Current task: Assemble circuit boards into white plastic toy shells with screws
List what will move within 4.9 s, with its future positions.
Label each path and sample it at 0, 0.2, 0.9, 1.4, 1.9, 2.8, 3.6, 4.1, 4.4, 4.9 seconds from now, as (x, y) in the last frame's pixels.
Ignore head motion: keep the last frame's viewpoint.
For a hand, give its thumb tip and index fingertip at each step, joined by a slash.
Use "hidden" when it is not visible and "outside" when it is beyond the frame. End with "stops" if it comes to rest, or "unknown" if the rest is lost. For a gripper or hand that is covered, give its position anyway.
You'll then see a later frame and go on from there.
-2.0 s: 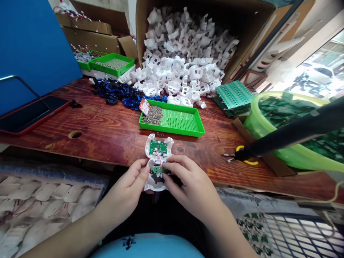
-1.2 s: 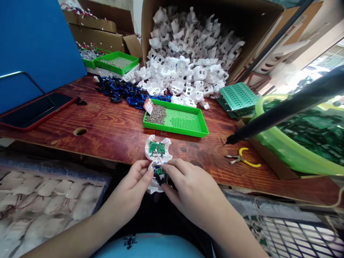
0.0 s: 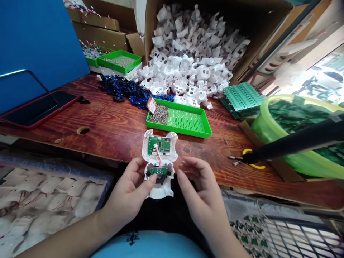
white plastic toy shell with green circuit boards: (160, 163) (162, 166) (162, 169) (165, 169) (180, 153) (177, 149) (174, 148) stops
black electric screwdriver: (301, 139) (301, 139) (301, 139) (301, 139) (336, 126) (221, 70) (241, 59) (236, 81) (234, 82) (232, 84)
left hand: (158, 172)/(155, 160) (159, 176)/(158, 161) (158, 178)/(155, 167) (169, 174)/(169, 156) (187, 160)/(185, 147) (187, 152)/(183, 148) (182, 150)/(181, 144) stops
right hand: (178, 175)/(179, 160) (171, 177)/(166, 172) (168, 185)/(164, 175) (170, 184)/(169, 182) (279, 136)/(307, 122) (204, 78)/(208, 81) (216, 73)/(220, 75) (215, 86)/(217, 85) (214, 88)/(215, 87) (212, 89)/(212, 89)

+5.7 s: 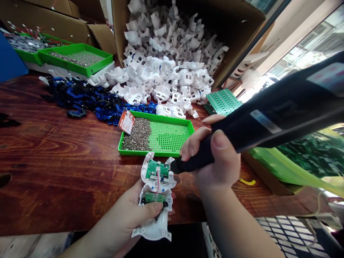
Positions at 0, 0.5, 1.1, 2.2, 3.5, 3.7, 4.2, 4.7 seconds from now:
white plastic toy shell with green circuit boards: (156, 193) (158, 194) (159, 194) (125, 179) (133, 174) (134, 175) (113, 175) (155, 186)
black electric screwdriver: (253, 125) (213, 90) (209, 89) (265, 121) hidden hidden (270, 108) (234, 99)
left hand: (168, 202)/(169, 181) (165, 213)/(173, 183) (165, 210)/(173, 182) (142, 187)/(143, 165) (148, 181)/(146, 159) (148, 179)/(147, 159) (140, 175)/(134, 161) (170, 202)/(167, 184)
right hand: (223, 131)/(215, 121) (193, 94)/(198, 95) (187, 95)/(193, 97) (257, 111)/(242, 106) unknown

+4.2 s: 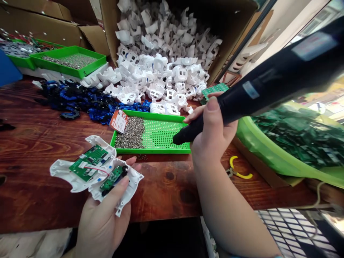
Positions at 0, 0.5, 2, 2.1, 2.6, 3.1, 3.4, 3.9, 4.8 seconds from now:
white plastic toy shell with green circuit boards: (101, 173) (145, 182) (147, 182) (147, 181) (148, 182) (144, 184) (142, 184) (141, 180) (148, 181)
black electric screwdriver: (247, 97) (223, 92) hidden hidden hidden hidden hidden hidden (217, 90)
left hand: (129, 172)/(123, 158) (159, 197)/(158, 180) (159, 196)/(162, 174) (159, 197)/(161, 172) (158, 197)/(163, 171) (155, 198)/(161, 179) (152, 196)/(156, 185) (152, 187)/(152, 170) (163, 197)/(162, 180)
right hand: (209, 101)/(213, 98) (203, 94)/(208, 95) unknown

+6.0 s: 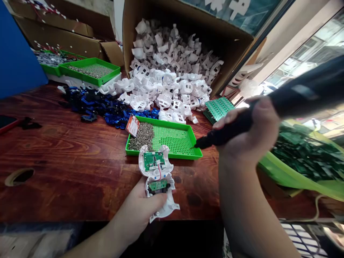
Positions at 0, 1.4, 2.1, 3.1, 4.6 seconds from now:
black electric screwdriver: (266, 111) (252, 181) (206, 99) (209, 102) (234, 114)
left hand: (170, 192)/(169, 176) (168, 191)/(168, 176) (169, 185)/(162, 167) (171, 189)/(168, 177) (173, 195)/(173, 176)
right hand: (259, 103)/(251, 105) (265, 182)/(243, 160) (192, 100)/(195, 103) (196, 101)/(199, 104) (213, 108)/(208, 107)

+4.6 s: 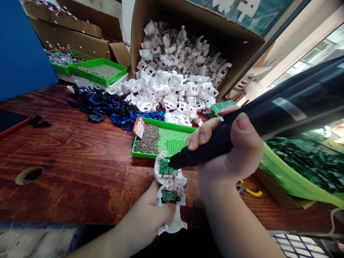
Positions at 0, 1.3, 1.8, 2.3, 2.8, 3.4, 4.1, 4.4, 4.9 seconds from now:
white plastic toy shell with green circuit boards: (170, 189) (167, 187) (154, 198) (156, 229) (167, 242) outside outside outside outside
black electric screwdriver: (261, 123) (286, 134) hidden hidden hidden hidden hidden hidden hidden
left hand: (181, 201)/(180, 181) (180, 194)/(175, 180) (172, 219)/(158, 180) (184, 254)/(159, 199) outside/(178, 223) outside outside outside/(192, 254) outside/(185, 222)
right hand: (237, 116)/(228, 114) (284, 119)/(261, 116) unknown

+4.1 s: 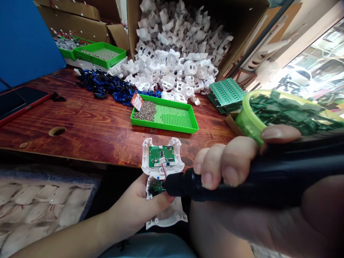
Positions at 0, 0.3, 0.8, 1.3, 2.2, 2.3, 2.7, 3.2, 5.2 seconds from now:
white plastic toy shell with green circuit boards: (162, 180) (162, 178) (162, 178) (150, 166) (148, 90) (143, 88) (144, 95) (142, 96) (165, 133)
black electric screwdriver: hidden (266, 175) hidden (277, 165) (230, 44) (225, 40) (213, 59) (199, 72) hidden
left hand: (175, 191)/(174, 178) (173, 186)/(170, 174) (174, 182)/(168, 159) (161, 173)/(155, 156) (156, 94)/(156, 90) (153, 93)/(151, 88) (156, 100)/(154, 94) (154, 99)/(149, 89) (169, 138)/(166, 121)

